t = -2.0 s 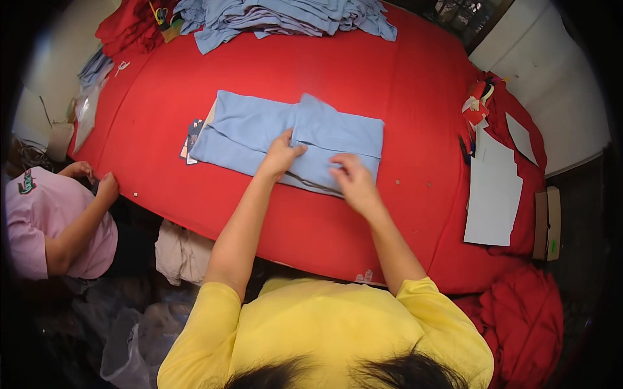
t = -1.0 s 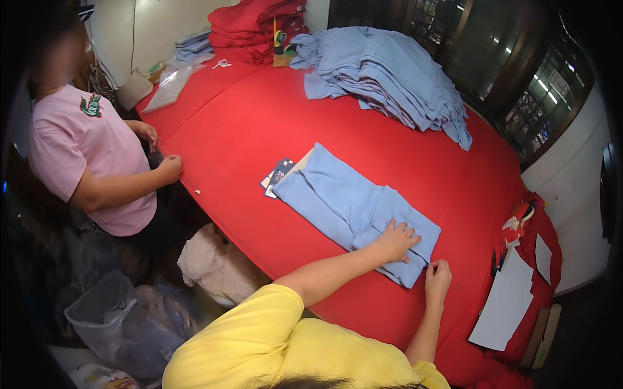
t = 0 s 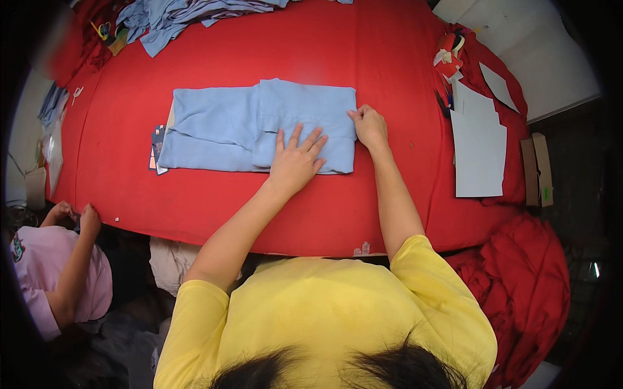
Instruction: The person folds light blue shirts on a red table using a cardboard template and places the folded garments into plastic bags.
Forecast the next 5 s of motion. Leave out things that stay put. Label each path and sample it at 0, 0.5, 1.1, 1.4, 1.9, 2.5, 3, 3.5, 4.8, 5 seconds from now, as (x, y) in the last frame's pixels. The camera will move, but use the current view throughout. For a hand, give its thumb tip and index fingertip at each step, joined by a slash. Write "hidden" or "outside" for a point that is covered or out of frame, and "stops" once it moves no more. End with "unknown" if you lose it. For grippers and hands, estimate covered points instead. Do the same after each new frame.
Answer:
light blue shirt: (261, 128) (259, 128) (196, 133) (211, 125) (293, 113) (301, 112) (296, 111) (295, 117) (301, 112) (294, 116)
black thread snips: (442, 105) (442, 105) (442, 105) (442, 105) (442, 105) (442, 105) (442, 105) (438, 97) (242, 144) (335, 104)
left hand: (319, 159)/(324, 137) (311, 154)/(295, 123) (162, 116)/(169, 122) (179, 125)/(171, 125) (265, 168)/(266, 165) (244, 141)/(241, 138) (229, 135)/(232, 138) (232, 141)/(234, 140) (236, 133)/(240, 135) (206, 144)/(208, 148)
right hand: (348, 114)/(359, 121) (347, 134)/(350, 134) (188, 129)/(197, 106) (224, 160)/(220, 132) (257, 120)/(262, 94) (271, 163)/(271, 141) (293, 140)/(293, 128) (436, 100)/(442, 100) (251, 148)/(254, 139) (334, 108)/(340, 96)

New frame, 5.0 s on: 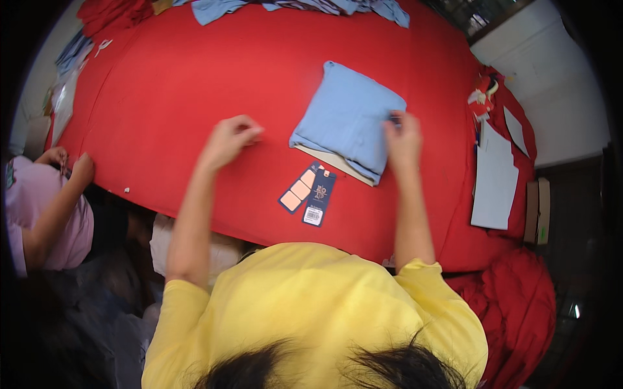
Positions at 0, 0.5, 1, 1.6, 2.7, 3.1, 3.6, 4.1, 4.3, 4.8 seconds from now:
light blue shirt: (348, 122) (352, 121) (353, 120) (354, 121) (114, 123) (130, 144) (93, 155) stops
light blue shirt: hidden hidden hidden hidden hidden hidden outside (312, 43) (325, 183) (319, 195)
black thread snips: (394, 121) (464, 167) stops
left hand: (258, 129)/(256, 133) (306, 126)/(298, 117) (308, 131)/(294, 132) (310, 133)/(298, 133) (65, 101)/(76, 90) (108, 101)/(111, 110) (164, 79)/(157, 70) (210, 98)/(210, 91) (230, 114)/(231, 114) (308, 118)/(298, 107)
right hand: (388, 123)/(395, 114) (376, 170)/(377, 168) (370, 166)/(371, 177) (513, 119)/(501, 124) (152, 93)/(151, 98) (168, 52)/(171, 44) outside (385, 174)/(375, 169) (348, 206)/(337, 193) (338, 137)/(334, 122)

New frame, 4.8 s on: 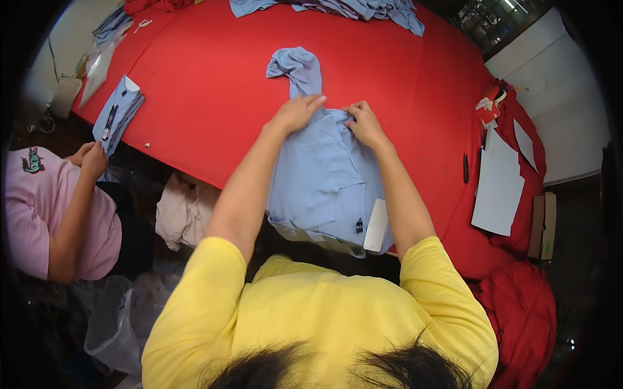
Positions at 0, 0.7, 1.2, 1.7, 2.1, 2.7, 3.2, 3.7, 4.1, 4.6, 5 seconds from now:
light blue shirt: (323, 175) (329, 200) (344, 111) (330, 117) (326, 141) (315, 133) (323, 129) (313, 109) stops
left hand: (321, 101)/(314, 93) (121, 106)/(127, 76) (301, 102)/(297, 79) (215, 164)/(204, 162) (190, 150)/(183, 143) (216, 89)/(205, 81) (274, 53)/(267, 36) (285, 48)/(285, 34) (291, 59)/(286, 37) stops
right hand: (347, 124)/(345, 111) (545, 224)/(539, 215) (405, 147)/(420, 136) (392, 201)/(406, 196) (425, 236)/(430, 227) (416, 160)/(428, 152) (418, 88)/(431, 84) (317, 48)/(317, 43) (337, 41)/(334, 45) (316, 48)/(319, 49) (328, 41)/(329, 43)

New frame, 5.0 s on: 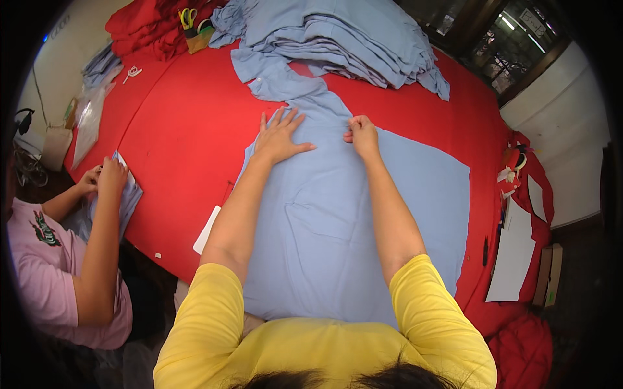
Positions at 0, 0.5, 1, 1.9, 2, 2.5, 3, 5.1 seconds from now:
light blue shirt: (339, 214) (349, 217) (346, 218) (337, 213) (340, 217) (338, 230) (343, 249) (348, 227)
black thread snips: (485, 252) (496, 232) (478, 194) (364, 132) (424, 155) (481, 243) stops
left hand: (314, 149)/(301, 116) (335, 132)/(336, 126) (326, 121)/(322, 121) (315, 114)/(315, 117) (281, 118)/(280, 121) (203, 254)/(189, 255) (224, 277)/(210, 276) (256, 201)/(243, 180)
right hand: (349, 119)/(348, 120) (484, 236)/(493, 231) (479, 192)/(476, 189) (359, 135)/(365, 125) (418, 157)/(426, 150) (457, 231)/(465, 223) (445, 274)/(458, 263) (496, 245)/(506, 245)

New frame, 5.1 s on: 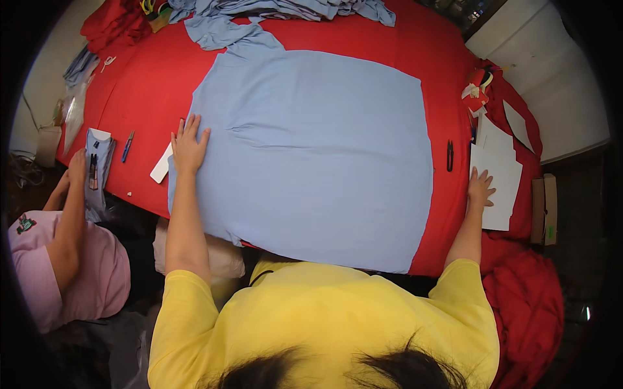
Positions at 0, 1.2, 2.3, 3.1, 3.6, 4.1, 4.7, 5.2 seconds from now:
light blue shirt: (307, 156) (287, 156) (270, 161) (304, 177) (302, 182) (289, 175) (280, 177) (290, 174)
cardboard template sheet: (494, 188) (213, 139) (190, 135) (258, 161) stops
left hand: (207, 130)/(197, 116) (179, 165)/(171, 154) (230, 153)/(216, 129) (204, 148)/(210, 131) (198, 151)/(208, 132) (210, 154)/(206, 142) (209, 155)/(208, 136) (199, 155)/(204, 144)
right hand: (474, 168)/(488, 172) (228, 99)/(230, 94) (218, 95)/(217, 83) (436, 145)/(437, 138) (400, 147)/(416, 132) (272, 91)/(271, 89) (247, 94)/(253, 83) (392, 158)/(406, 144)

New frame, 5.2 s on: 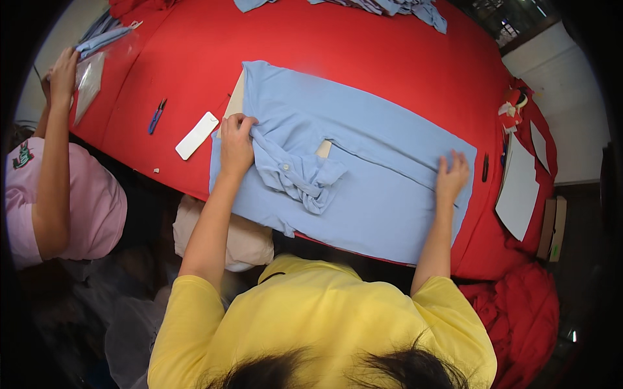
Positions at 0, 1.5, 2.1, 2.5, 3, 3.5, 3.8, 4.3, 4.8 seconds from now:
light blue shirt: (346, 165) (337, 165) (360, 137) (370, 139) (365, 147) (380, 146) (384, 144) (381, 145) (398, 141)
black thread snips: (485, 167) (485, 167) (485, 167) (485, 167) (488, 158) (485, 168) (475, 162) (471, 157) (486, 151)
cardboard template sheet: (323, 149) (239, 136) hidden hidden hidden hidden hidden hidden hidden
left hand: (245, 134)/(253, 123) (240, 95)/(247, 110) (255, 116)/(241, 99) (245, 96)/(238, 95) (267, 89)/(260, 81) (468, 160)/(467, 149) (467, 143)/(460, 143) (469, 139)/(461, 141) (364, 179)/(351, 184)
right hand: (436, 160)/(450, 149) (280, 211)/(281, 205) (424, 215)/(437, 203) (473, 165)/(476, 163) (472, 164)/(480, 159) (484, 172)/(483, 168) (468, 164)/(468, 158) (465, 160)/(465, 156) (481, 151)/(489, 147)

